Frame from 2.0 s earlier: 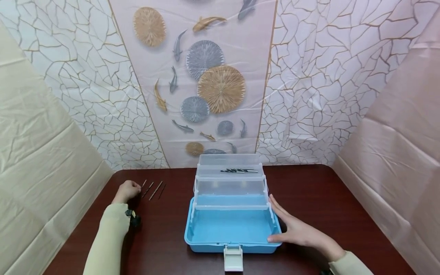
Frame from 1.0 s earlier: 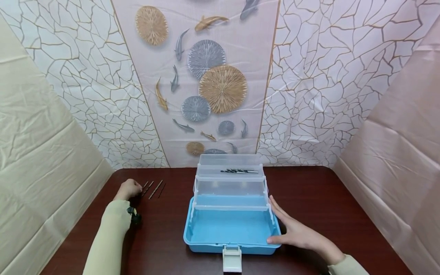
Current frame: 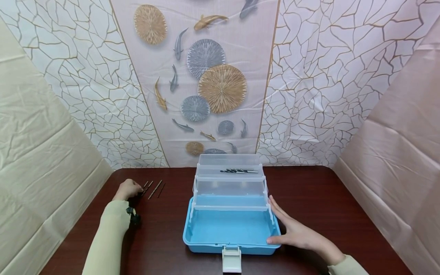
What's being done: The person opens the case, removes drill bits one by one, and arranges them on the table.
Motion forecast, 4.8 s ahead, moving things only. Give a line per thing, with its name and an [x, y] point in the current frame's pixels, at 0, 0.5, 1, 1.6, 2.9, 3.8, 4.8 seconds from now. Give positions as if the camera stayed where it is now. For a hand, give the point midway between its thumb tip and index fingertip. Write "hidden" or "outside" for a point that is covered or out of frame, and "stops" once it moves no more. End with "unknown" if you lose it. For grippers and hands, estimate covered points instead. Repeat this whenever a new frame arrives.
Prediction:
left hand: [148, 190] [147, 189] [157, 169] [189, 151] [237, 166] [235, 171] [235, 173]

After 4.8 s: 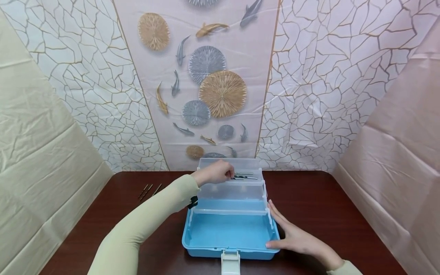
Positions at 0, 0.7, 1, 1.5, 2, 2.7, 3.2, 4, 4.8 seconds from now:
medium black drill bit: [236, 176] [237, 171] [229, 164] [197, 150] [168, 132] [138, 138] [131, 156] [133, 176] [134, 187]
left hand: [235, 176] [239, 170] [231, 163] [201, 150] [172, 134] [142, 140] [136, 156] [137, 178] [137, 188]

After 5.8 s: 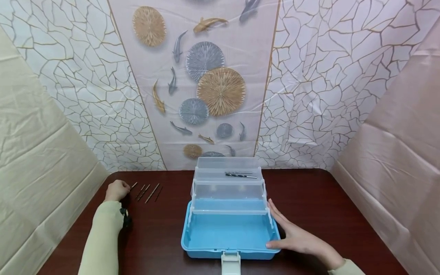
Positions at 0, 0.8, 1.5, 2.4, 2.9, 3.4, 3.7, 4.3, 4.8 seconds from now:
left hand: [134, 189] [133, 189] [134, 190] [144, 168] [177, 151] [208, 138] [229, 147] [247, 169] [246, 176]

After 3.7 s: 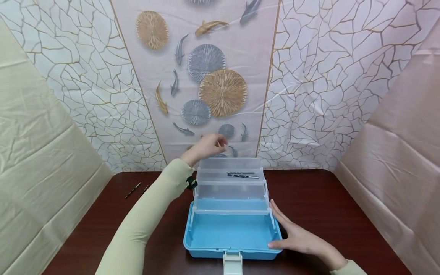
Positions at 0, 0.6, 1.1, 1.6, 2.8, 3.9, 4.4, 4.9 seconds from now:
long thick black drill bit: [243, 176] [243, 176] [243, 176] [244, 177] [244, 178] [243, 168] [223, 156] [188, 146]
left hand: [231, 147] [248, 169] [248, 177] [247, 176] [248, 176] [247, 166] [227, 154] [192, 145]

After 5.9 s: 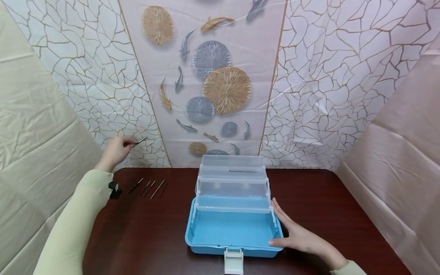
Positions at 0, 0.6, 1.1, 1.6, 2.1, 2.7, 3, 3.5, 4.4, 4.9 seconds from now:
long thick black drill bit: [135, 144] [129, 161] [125, 174] [127, 181] [129, 184] stops
left hand: [140, 144] [133, 160] [130, 173] [131, 181] [132, 184] stops

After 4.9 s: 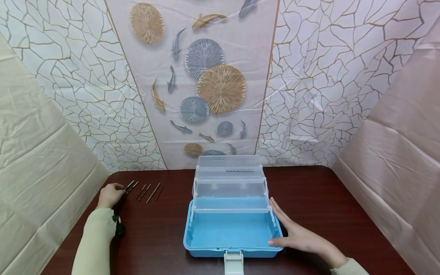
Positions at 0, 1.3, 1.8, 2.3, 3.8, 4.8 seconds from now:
left hand: [129, 188] [158, 154] [183, 146] [205, 147] [247, 166] [245, 173]

